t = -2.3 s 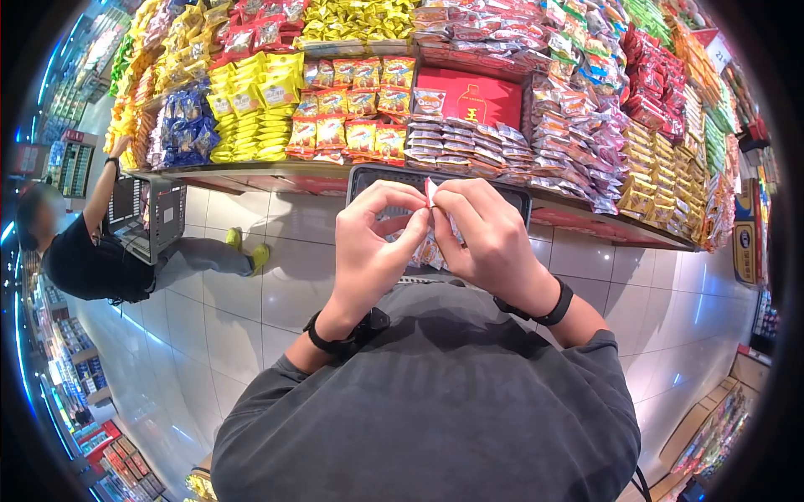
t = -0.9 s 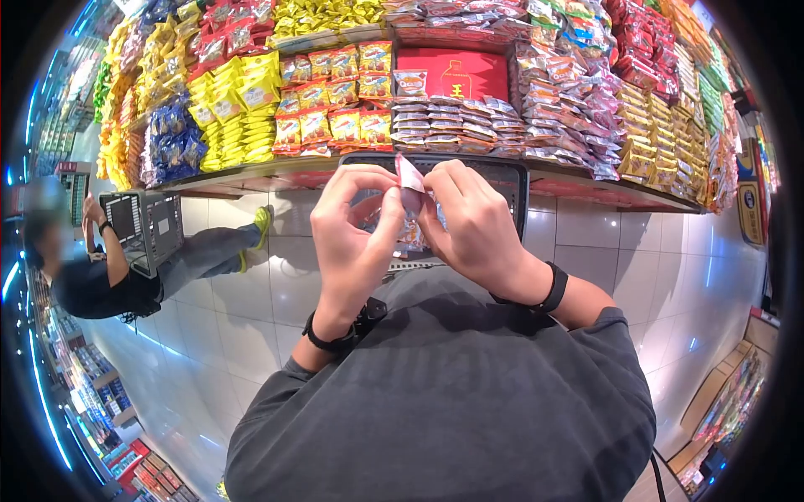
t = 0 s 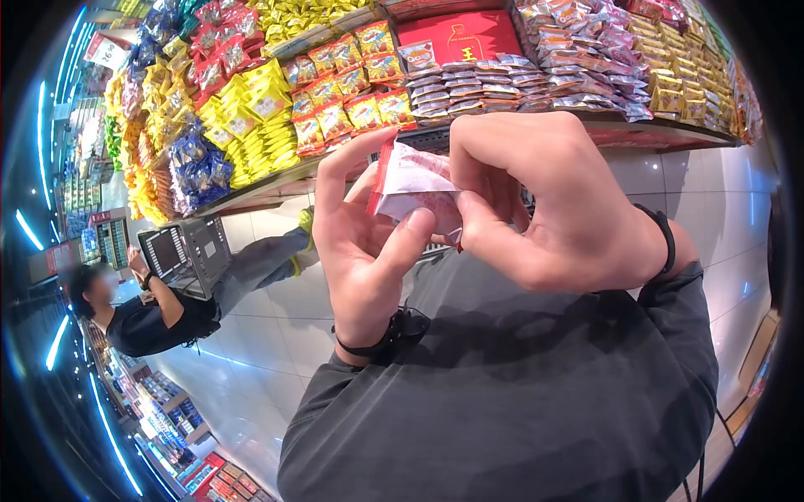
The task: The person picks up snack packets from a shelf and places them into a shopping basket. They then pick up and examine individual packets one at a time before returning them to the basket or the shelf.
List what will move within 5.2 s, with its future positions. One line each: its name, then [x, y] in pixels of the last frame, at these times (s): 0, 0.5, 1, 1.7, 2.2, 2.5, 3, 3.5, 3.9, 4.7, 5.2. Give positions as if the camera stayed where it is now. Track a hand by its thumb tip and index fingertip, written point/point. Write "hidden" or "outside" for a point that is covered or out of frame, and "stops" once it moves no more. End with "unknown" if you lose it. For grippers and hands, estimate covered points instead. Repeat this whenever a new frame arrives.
small red and white snack packet: [416, 188] [414, 205] [416, 212] [413, 213] [425, 231] [433, 237] [430, 238] [402, 152] [373, 146] [346, 150] [351, 157]
left hand: [430, 210]/[374, 127] [422, 240]/[370, 130] [427, 254]/[366, 132] [446, 256]/[367, 139] [435, 256]/[389, 145] [431, 252]/[406, 144] [434, 282]/[411, 151] [411, 183]/[351, 104] [370, 170]/[322, 109] [344, 174]/[301, 120] [346, 179]/[304, 123]
right hand: [469, 194]/[483, 192] [484, 209]/[496, 210] [493, 207]/[508, 212] [468, 224]/[488, 216] [452, 213]/[455, 219] [466, 190]/[472, 196] [450, 209]/[460, 212] [444, 150]/[450, 122] [408, 147]/[415, 133] [376, 149]/[388, 137] [379, 154]/[393, 144]

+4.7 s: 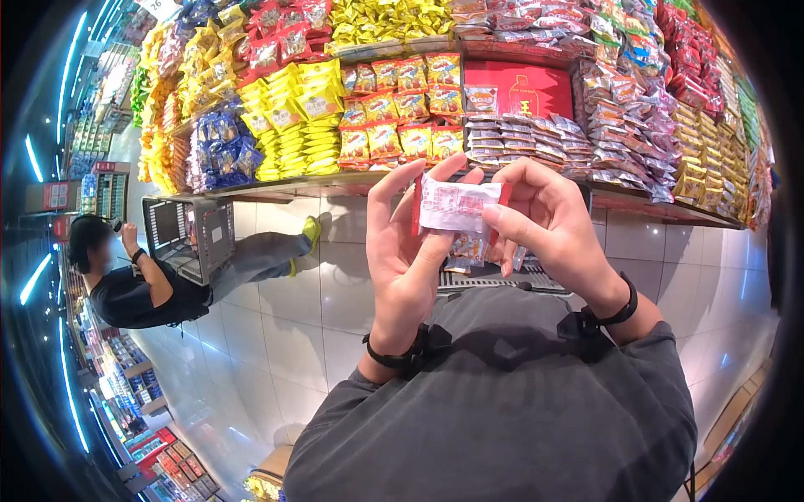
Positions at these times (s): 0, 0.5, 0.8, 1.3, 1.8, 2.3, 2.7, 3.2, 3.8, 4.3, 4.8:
small red and white snack packet: [459, 206] [462, 214] [462, 223] [255, 163] hidden hidden hidden hidden hidden hidden hidden
left hand: [452, 229]/[416, 158] [456, 236]/[420, 163] [462, 232]/[456, 196] [247, 170]/[246, 166] [249, 142]/[249, 145] [432, 246]/[431, 241] [456, 225]/[464, 218] [471, 233]/[476, 228] [469, 234]/[475, 230] [460, 249]/[469, 244] [462, 251]/[466, 232]
right hand: [490, 214]/[497, 203] [490, 220]/[499, 211] [482, 223]/[485, 217] [503, 232]/[504, 232] [499, 234]/[500, 232] [551, 191]/[554, 207] [545, 190]/[546, 180] [472, 83]/[477, 87] [481, 89]/[488, 100] [515, 237]/[520, 225] [508, 227]/[513, 222]

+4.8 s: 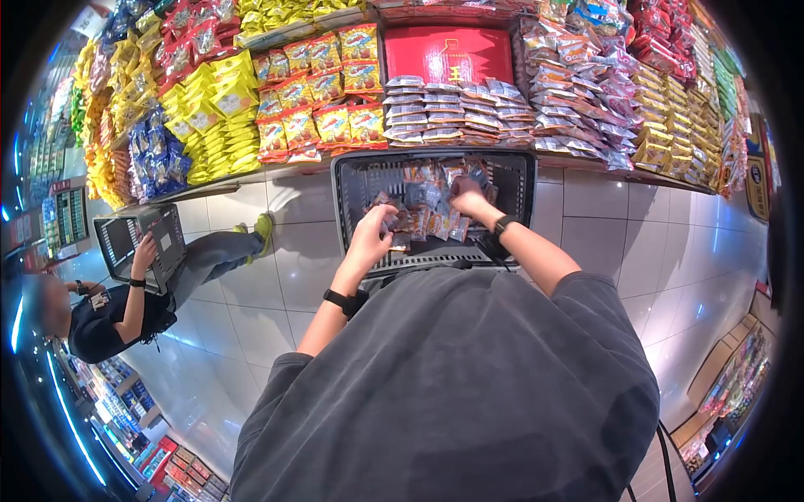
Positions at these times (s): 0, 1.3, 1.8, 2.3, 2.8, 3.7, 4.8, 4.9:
orange and silver snack packet: [462, 186] [452, 50] [430, 77] [427, 79] [449, 73] [425, 52] [518, 297] [516, 300]
left hand: [393, 234]/[395, 215] [423, 93]/[396, 58] [424, 86]/[416, 79] [421, 83]/[410, 86] [402, 90]/[405, 86] [381, 85]/[386, 68] [511, 334]/[514, 287] [508, 336]/[512, 290]
right hand: [448, 200]/[453, 193] [466, 58]/[464, 43] [445, 82]/[435, 72] [439, 89]/[433, 76] [459, 77]/[456, 59] [457, 50]/[451, 42] [603, 280]/[619, 178] [600, 285]/[614, 188]

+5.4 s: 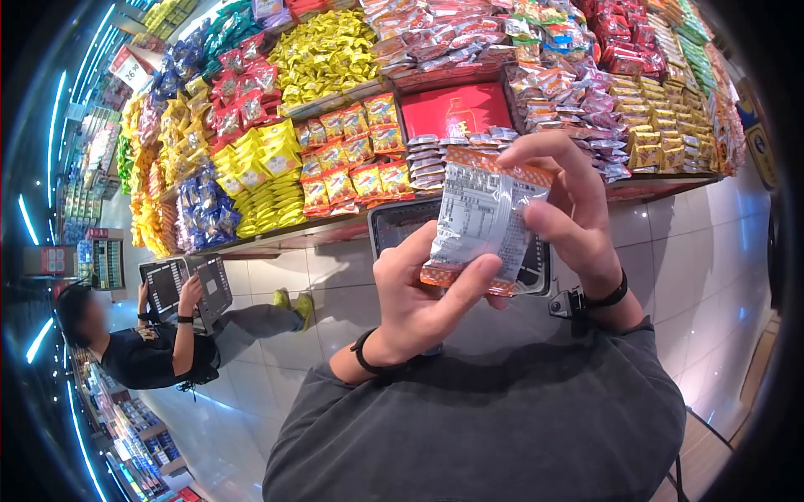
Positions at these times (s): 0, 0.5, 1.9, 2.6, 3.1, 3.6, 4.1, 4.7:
orange and silver snack packet: [485, 221] [462, 183] hidden hidden hidden hidden hidden hidden
orange and silver snack packet: hidden hidden hidden [424, 258] [446, 235] [469, 247] [472, 237] [479, 190]
left hand: [490, 257]/[487, 229] [435, 182]/[467, 207] [433, 251]/[425, 248] [429, 263]/[426, 252] [437, 237]/[428, 240] [448, 247]/[439, 244] [454, 250]/[438, 247] [439, 228]/[429, 216]
right hand: [528, 194]/[506, 140] [468, 183]/[467, 169] [471, 179]/[463, 170] [505, 274]/[500, 267] [495, 259]/[491, 255] [477, 236]/[472, 233] [484, 238]/[486, 227] [495, 194]/[501, 187]

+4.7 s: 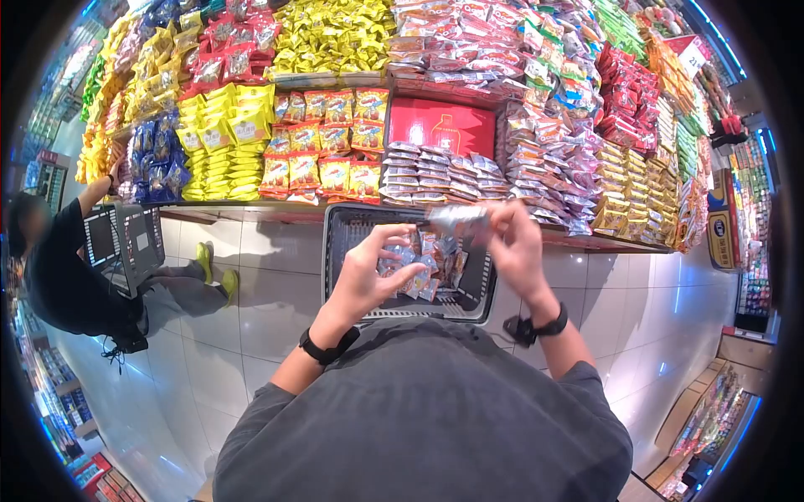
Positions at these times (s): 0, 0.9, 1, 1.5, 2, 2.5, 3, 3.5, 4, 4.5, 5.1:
orange and silver snack packet: [459, 220] [462, 151] [465, 156] [459, 150] [459, 150] [459, 150] [459, 150] [459, 150] [459, 150] [459, 150] hidden
orange and silver snack packet: hidden hidden hidden hidden hidden hidden hidden [451, 266] [437, 263] [419, 270] [491, 142]
left hand: [418, 253]/[410, 237] [376, 270]/[384, 264] [367, 270]/[373, 263] [347, 280]/[332, 267] [333, 269]/[321, 269] [335, 269]/[325, 271] [338, 267]/[324, 264] [341, 270]/[328, 263] [382, 268]/[377, 240] [415, 263]/[420, 262] [456, 139]/[453, 129]
right hand: [480, 232]/[489, 227] [475, 155]/[468, 143] [477, 161]/[469, 147] [478, 287]/[503, 271] [491, 282]/[498, 276] [498, 286]/[505, 282] [494, 287]/[507, 277] [437, 268]/[445, 264] [449, 271]/[453, 270] [444, 294]/[441, 251] [507, 149]/[508, 147]

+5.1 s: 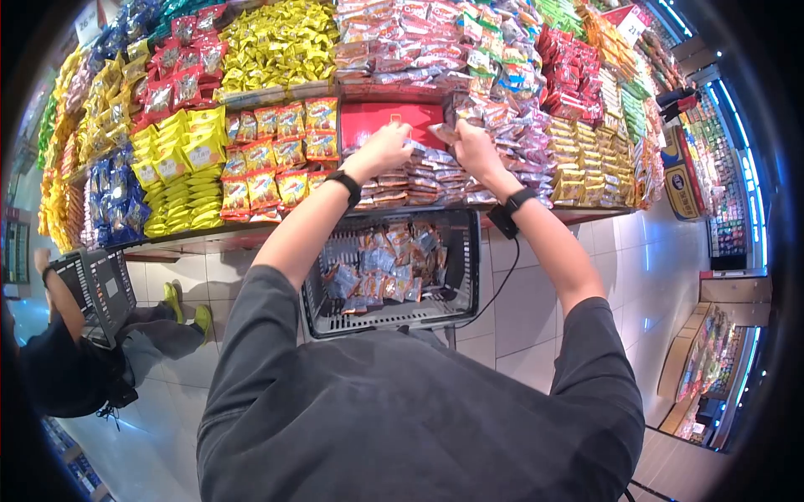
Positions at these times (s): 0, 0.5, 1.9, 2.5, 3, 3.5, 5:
orange and silver snack packet: [443, 133] [434, 143] [440, 148] [443, 149] [443, 149] [443, 149] hidden
orange and silver snack packet: hidden hidden hidden [431, 255] [425, 258] [410, 268] [383, 266]
left hand: [409, 136]/[404, 126] [422, 155]/[412, 139] [419, 168]/[409, 144] [404, 207]/[401, 204] [393, 264]/[390, 244] [408, 266]/[406, 257] [370, 281]/[395, 243]
right hand: [459, 138]/[460, 136] [450, 144]/[436, 135] [465, 158]/[445, 136] [427, 269]/[433, 267] [429, 264]/[431, 266] [426, 273]/[419, 267] [398, 296]/[398, 283]

